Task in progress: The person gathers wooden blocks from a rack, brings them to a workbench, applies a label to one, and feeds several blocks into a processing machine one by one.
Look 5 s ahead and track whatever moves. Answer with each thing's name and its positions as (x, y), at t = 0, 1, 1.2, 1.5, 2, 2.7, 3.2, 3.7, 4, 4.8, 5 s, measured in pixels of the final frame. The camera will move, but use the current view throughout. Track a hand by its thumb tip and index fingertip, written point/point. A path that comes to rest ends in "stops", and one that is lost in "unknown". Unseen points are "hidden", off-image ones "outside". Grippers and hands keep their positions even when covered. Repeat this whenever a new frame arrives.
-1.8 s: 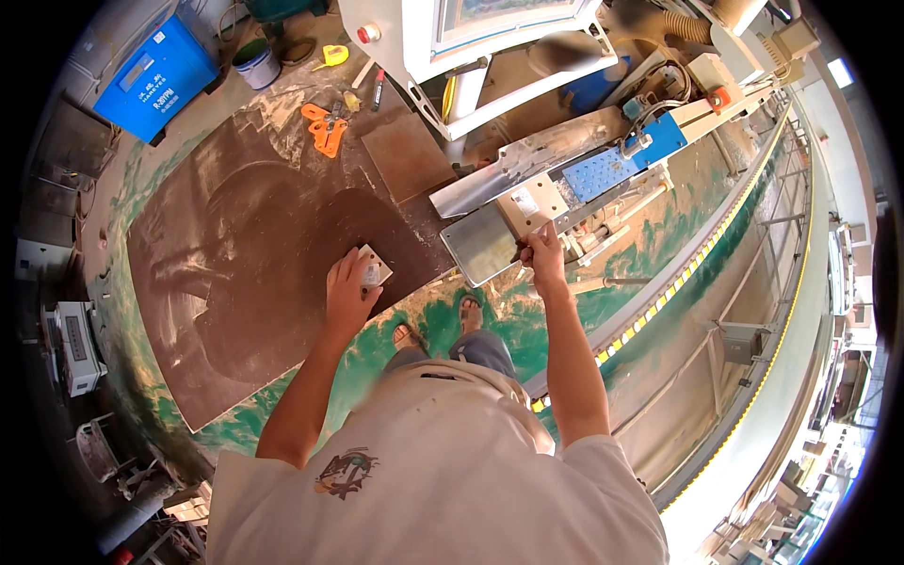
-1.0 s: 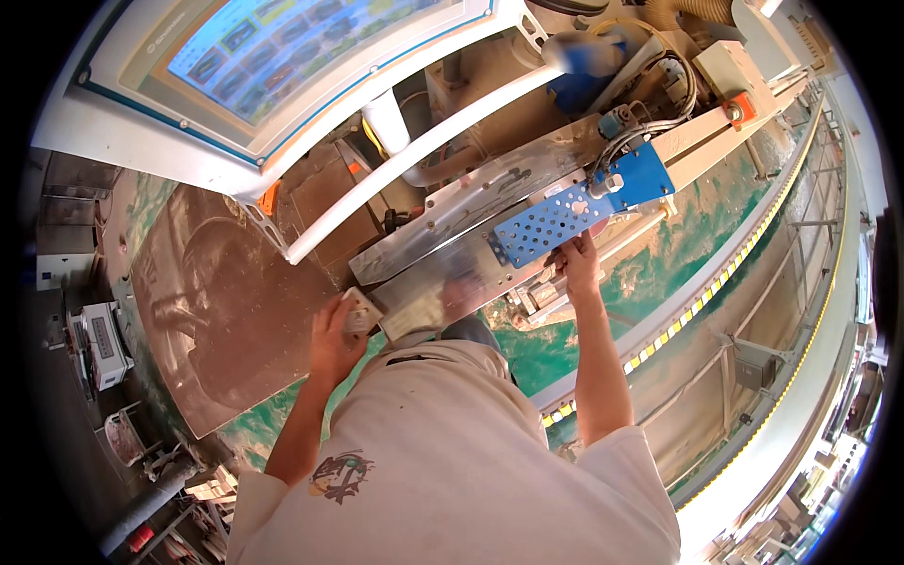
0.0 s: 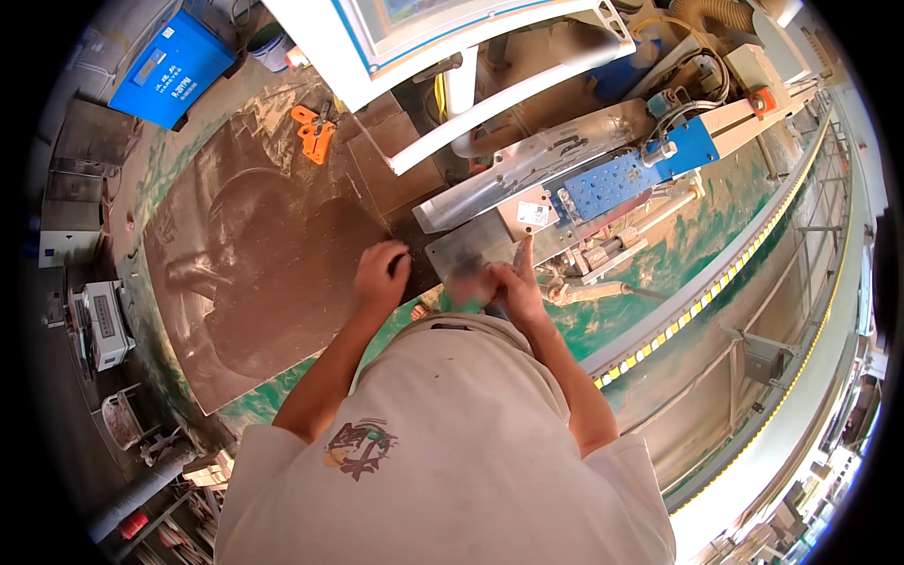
small square wooden block with white label: (528, 213) (528, 214) (543, 206) (581, 182) hidden hidden hidden hidden hidden hidden hidden
small square wooden block with white label: hidden hidden hidden hidden hidden hidden (718, 497) (718, 497) (718, 497) (675, 523) (624, 452)
left hand: (408, 258)/(403, 249) (378, 324)/(359, 315) (377, 324)/(358, 317) (371, 327)/(354, 319) (369, 327)/(353, 318) (373, 314)/(357, 306) (378, 304)/(367, 301) (397, 414)/(386, 412) (412, 414)/(404, 397) (423, 434)/(412, 423) (415, 405)/(406, 396)
right hand: (497, 266)/(529, 242) (498, 265)/(533, 242) (516, 255)/(548, 236) (564, 225)/(567, 214) (623, 199)/(622, 187) (573, 347)/(574, 332) (572, 456)/(576, 447) (641, 513)/(646, 509) (663, 520)/(668, 522) (679, 531)/(684, 511) (649, 461)/(641, 442)

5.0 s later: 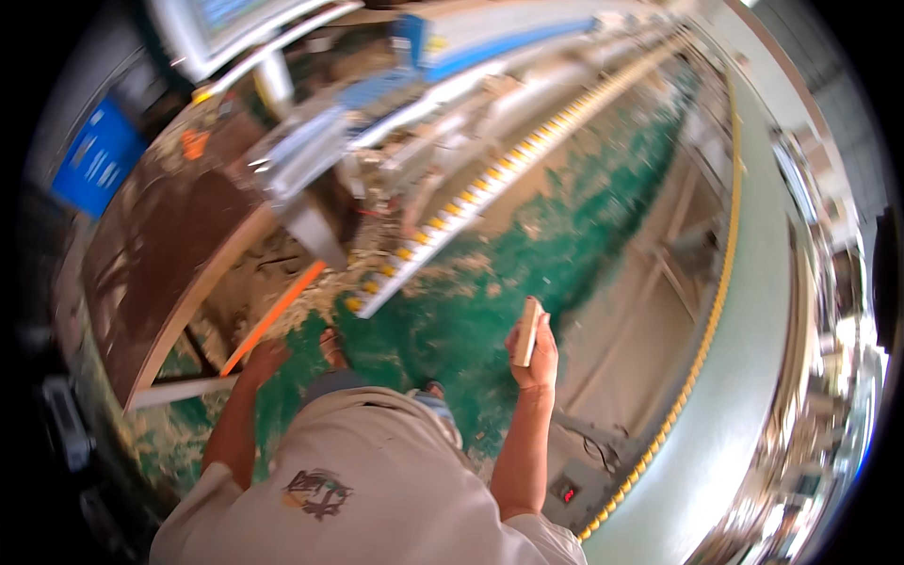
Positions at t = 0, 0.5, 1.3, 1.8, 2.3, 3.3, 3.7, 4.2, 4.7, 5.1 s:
small square wooden block with white label: (527, 332) (374, 153) (350, 137) (390, 104) hidden hidden hidden hidden hidden hidden
small square wooden block with white label: hidden hidden hidden hidden hidden (729, 319) (729, 319) (729, 319) (701, 415) (701, 363)
left hand: (290, 350)/(285, 348) (222, 273)/(216, 265) (217, 285)/(211, 280) (216, 298)/(208, 293) (213, 294)/(204, 293) (218, 268)/(209, 275) (266, 328)/(257, 321) (318, 365)/(315, 371) (358, 366)/(344, 350) (347, 364)/(336, 365)
right hand: (555, 318)/(534, 304) (354, 149)/(370, 142) (322, 163)/(357, 151) (375, 127)/(379, 124) (426, 105)/(428, 103) (451, 326)/(452, 327) (592, 388)/(594, 386) (682, 412)/(688, 414) (665, 426)/(668, 433) (692, 378)/(679, 352)

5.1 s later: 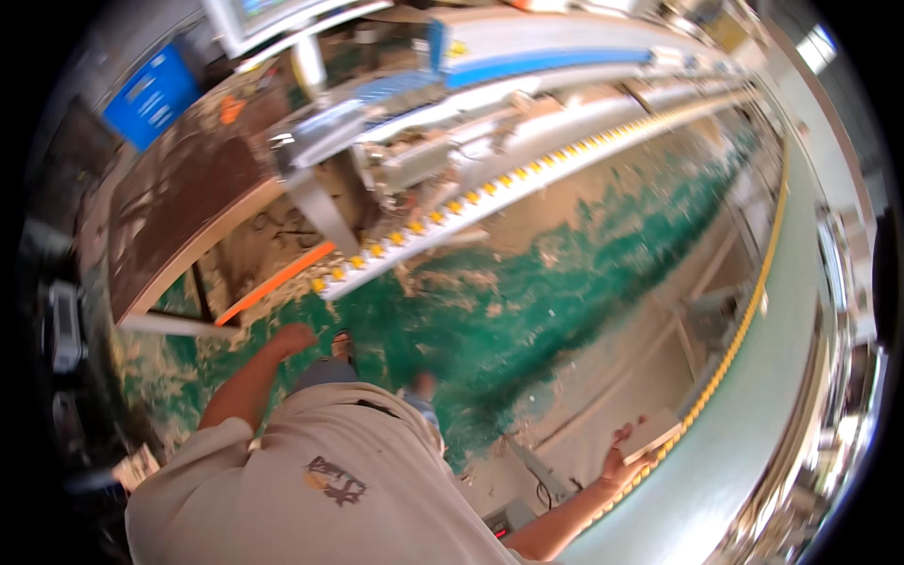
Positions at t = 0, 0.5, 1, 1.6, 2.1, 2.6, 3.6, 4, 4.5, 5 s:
small square wooden block with white label: (651, 436) (356, 177) (353, 125) (360, 104) hidden hidden hidden hidden hidden hidden
small square wooden block with white label: (764, 302) hidden hidden hidden hidden hidden (547, 557) outside (477, 374) (416, 163)
left hand: (316, 341)/(307, 339) (238, 258)/(238, 259) (214, 243)/(219, 250) (210, 245)/(205, 262) (205, 242)/(204, 259) (208, 252)/(213, 266) (259, 329)/(260, 331) (291, 344)/(290, 336) (281, 336)/(280, 332) (207, 270)/(215, 273)
right hand: (653, 447)/(650, 415) (365, 175)/(365, 172) (347, 145)/(360, 142) (354, 137)/(378, 132) (427, 113)/(427, 108) (406, 169)/(409, 170) (542, 545)/(555, 551) outside (463, 375)/(458, 362) (364, 148)/(368, 145)

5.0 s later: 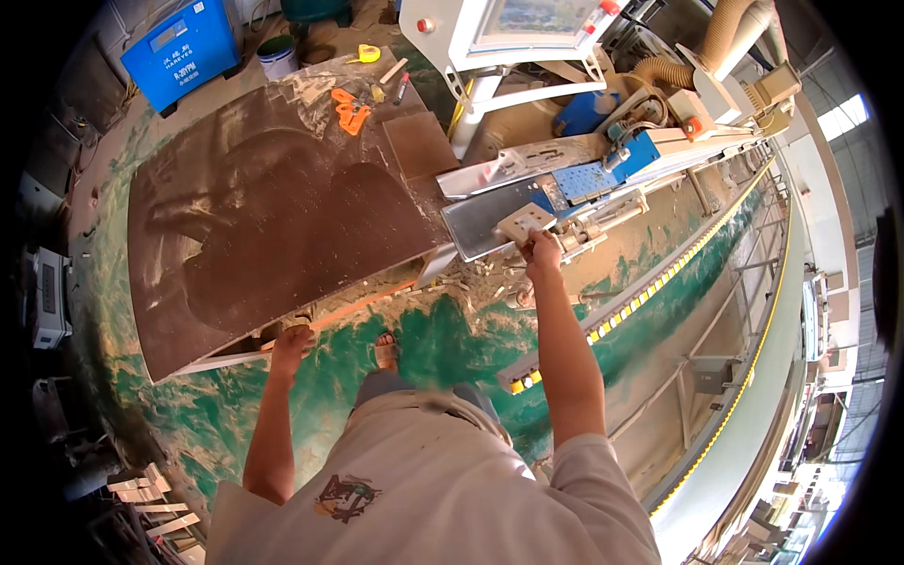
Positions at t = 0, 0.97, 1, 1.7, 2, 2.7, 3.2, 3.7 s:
small square wooden block with white label: (525, 225) (543, 185) (552, 182) hidden hidden hidden hidden hidden
small square wooden block with white label: hidden hidden hidden hidden hidden hidden (624, 549) outside
left hand: (307, 330)/(310, 330) (275, 321)/(288, 336) (274, 321)/(286, 337) (270, 319)/(283, 334) (295, 322)/(309, 337) (345, 357)/(340, 340) (408, 382)/(407, 376) (508, 407)/(507, 403)
right hand: (529, 228)/(531, 225) (535, 209)/(541, 206) (541, 208)/(542, 205) (585, 204)/(585, 198) (558, 260)/(554, 255) (545, 397)/(545, 389) (556, 488)/(559, 483) outside

